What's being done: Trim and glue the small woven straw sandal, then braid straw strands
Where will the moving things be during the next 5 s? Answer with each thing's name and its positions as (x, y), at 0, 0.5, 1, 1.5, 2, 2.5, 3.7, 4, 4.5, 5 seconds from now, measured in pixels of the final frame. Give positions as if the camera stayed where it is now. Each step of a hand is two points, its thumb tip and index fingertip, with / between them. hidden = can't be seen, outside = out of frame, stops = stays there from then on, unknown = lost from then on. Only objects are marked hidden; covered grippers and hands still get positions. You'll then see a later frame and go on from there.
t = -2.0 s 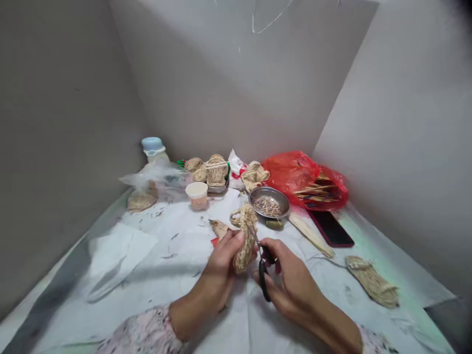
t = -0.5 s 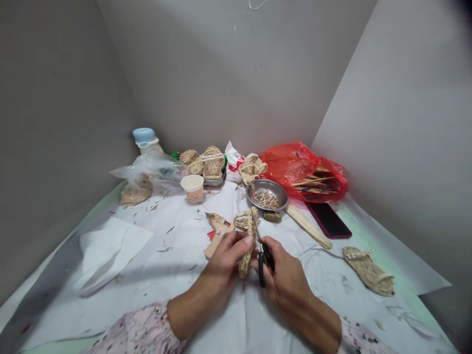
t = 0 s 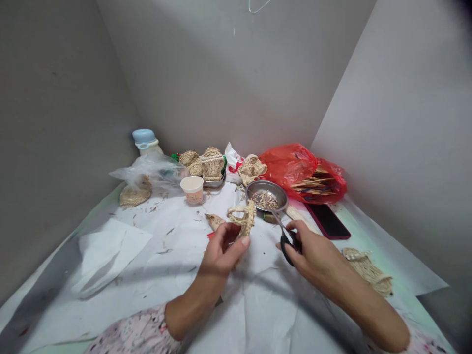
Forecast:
small woven straw sandal: (243, 222) (259, 249) (260, 265) (252, 265) (250, 262) (250, 262) (257, 264) (258, 263) (260, 259) (261, 258)
black-handled scissors: (285, 234) (285, 263) stops
left hand: (249, 237)/(243, 232) (261, 265)/(253, 245) (251, 279)/(256, 268) (263, 283)/(261, 294) (260, 281)/(259, 289) (258, 286)/(258, 292) (260, 290)/(260, 290) (262, 282)/(264, 283) (267, 278)/(267, 278) (265, 276)/(268, 275)
right hand: (285, 245)/(285, 233) (294, 248)/(288, 245) (279, 259)/(268, 253) (281, 262)/(268, 257) (273, 281)/(275, 284) (273, 277)/(275, 283) (277, 282)/(280, 286) (276, 279)/(275, 282) (274, 274)/(274, 272) (269, 267)/(268, 267)

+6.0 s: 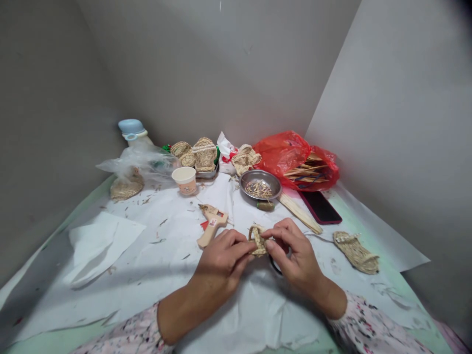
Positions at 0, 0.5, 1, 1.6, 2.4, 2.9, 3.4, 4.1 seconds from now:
small woven straw sandal: (255, 242) (251, 232) (199, 185) (190, 186) (215, 204) (218, 207) stops
beige hot glue gun: (212, 221) (212, 221) (212, 221) (220, 218) (259, 221) (252, 222) stops
left hand: (249, 253)/(259, 249) (241, 245)/(249, 238) (190, 194)/(190, 189) (181, 192)/(181, 186) (209, 208)/(210, 202) (212, 212)/(215, 208) stops

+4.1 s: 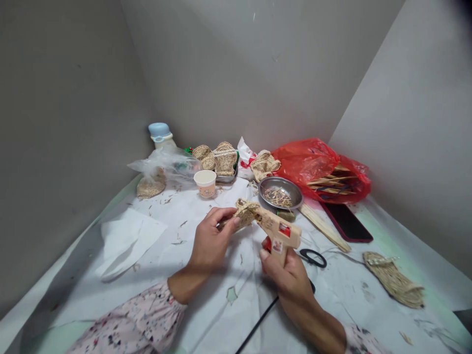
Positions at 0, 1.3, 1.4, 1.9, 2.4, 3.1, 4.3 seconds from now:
right hand: (262, 250)/(260, 249) (263, 251)/(261, 249) (262, 254)/(258, 250) (260, 252)/(253, 241) (259, 253)/(253, 245) (259, 254)/(254, 245) (262, 251)/(259, 244)

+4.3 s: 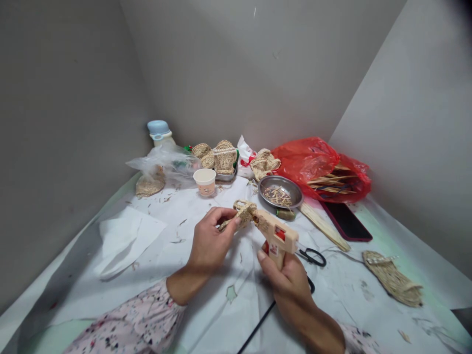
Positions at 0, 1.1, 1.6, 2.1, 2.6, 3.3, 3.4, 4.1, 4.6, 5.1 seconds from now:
small woven straw sandal: (242, 214) (243, 215) (243, 214) (241, 211) (239, 210) (241, 212) (241, 212) (242, 212) (242, 213) (225, 197)
left hand: (238, 218)/(237, 217) (239, 220)/(237, 218) (238, 219)/(237, 218) (238, 219)/(238, 218) (237, 219)/(237, 218) (238, 219)/(237, 218) (237, 219)/(238, 218) (237, 218)/(236, 217) (238, 219)/(237, 218) (222, 207)/(218, 204)
right hand: (262, 250)/(258, 243) (265, 251)/(261, 240) (264, 251)/(261, 252) (264, 251)/(263, 260) (265, 251)/(263, 259) (261, 255)/(255, 251) (262, 254)/(255, 251) (265, 252)/(262, 255) (263, 251)/(262, 252) (272, 228)/(258, 239)

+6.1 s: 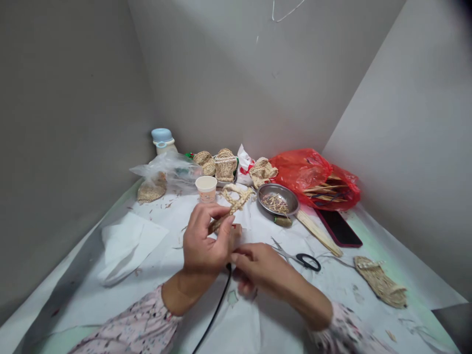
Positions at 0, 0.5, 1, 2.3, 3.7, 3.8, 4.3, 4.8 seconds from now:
small woven straw sandal: (233, 205) (272, 237) (276, 268) (273, 275) stops
black-handled scissors: (294, 259) (294, 259) (294, 259) (294, 259) (294, 259) (294, 259) (296, 263) (317, 259)
left hand: (229, 218)/(229, 215) (258, 251)/(266, 250) (266, 265)/(274, 257) (262, 269)/(276, 264) (267, 278)/(281, 269) stops
right hand: (239, 252)/(239, 267) (289, 242)/(276, 220) (299, 269)/(290, 247) (289, 277)/(284, 267) (288, 283)/(284, 274) (288, 283)/(284, 274) (302, 266)/(298, 256) (326, 271)/(316, 252)

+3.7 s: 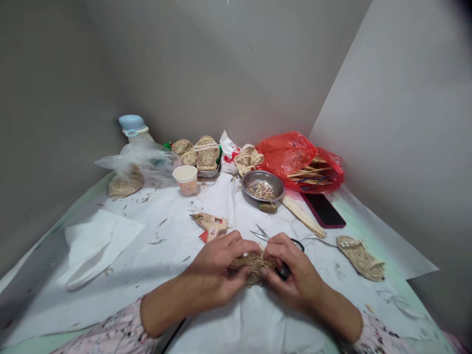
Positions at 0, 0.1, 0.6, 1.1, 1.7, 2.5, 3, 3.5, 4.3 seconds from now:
black-handled scissors: (277, 247) (277, 247) (277, 250) (297, 244) (310, 284) (310, 294) (308, 297) (306, 299) (305, 301)
left hand: (245, 268)/(259, 257) (245, 269)/(259, 258) (243, 270)/(258, 259) (244, 268)/(258, 257) (244, 267)/(257, 255) (244, 266)/(256, 254) (243, 266)/(247, 258) (243, 266)/(243, 259) (243, 266)/(242, 260)
right hand: (268, 270)/(263, 262) (268, 271)/(263, 262) (284, 252)/(281, 242) (307, 255)/(297, 237) (329, 307)/(310, 275) (331, 313)/(313, 300) (329, 316)/(301, 306) (330, 321)/(307, 317) (332, 327)/(307, 324)

